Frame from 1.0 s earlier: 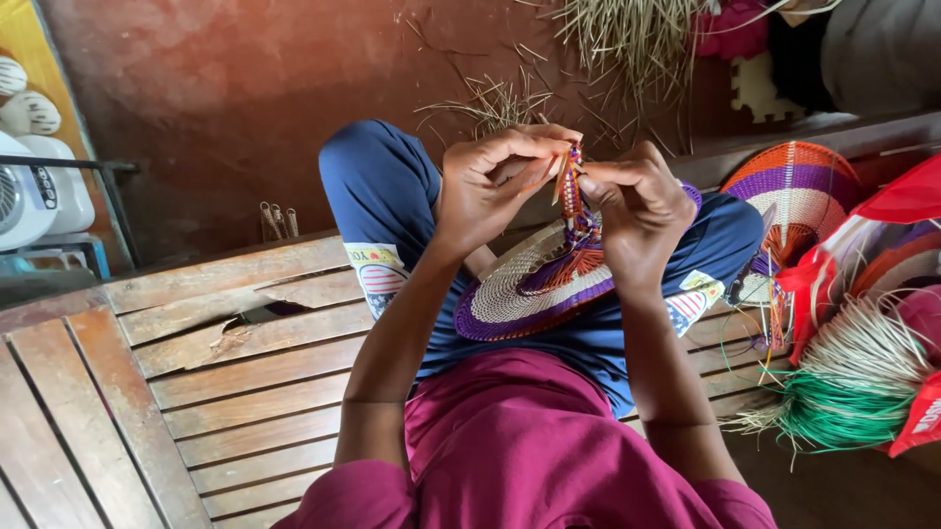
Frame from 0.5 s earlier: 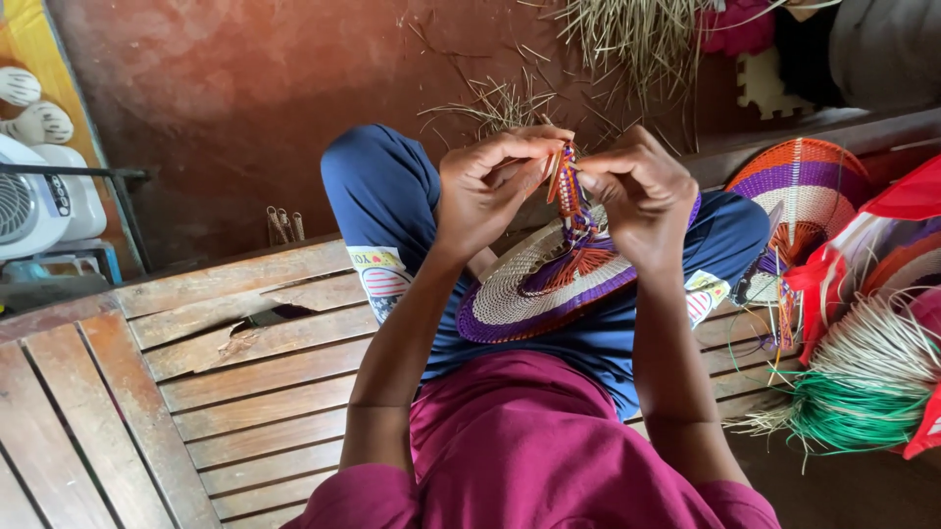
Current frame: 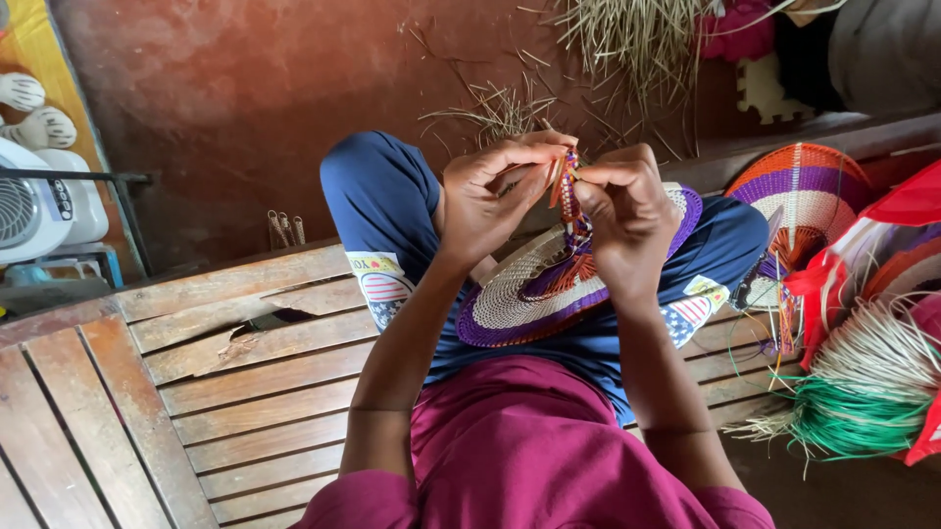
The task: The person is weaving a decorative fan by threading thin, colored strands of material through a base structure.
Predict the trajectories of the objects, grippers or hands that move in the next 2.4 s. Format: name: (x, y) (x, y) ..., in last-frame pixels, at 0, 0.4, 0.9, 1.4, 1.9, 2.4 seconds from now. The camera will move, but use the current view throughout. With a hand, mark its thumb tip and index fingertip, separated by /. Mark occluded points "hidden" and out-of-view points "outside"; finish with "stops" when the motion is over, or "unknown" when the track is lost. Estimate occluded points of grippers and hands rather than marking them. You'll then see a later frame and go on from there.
purple, white and orange woven fan with braided handle: (573, 267) (570, 266) (572, 266) (575, 264) (587, 261) (593, 262)
left hand: (557, 164)/(566, 151) (561, 153)/(564, 147) (578, 182)/(567, 178) (583, 176)/(562, 175) (571, 157)/(561, 149) (586, 151)/(572, 150)
right hand: (580, 176)/(577, 173) (578, 173)/(580, 171) (580, 175)/(585, 174) (572, 170)/(576, 173) (600, 160)/(584, 167) (608, 162)/(595, 169)

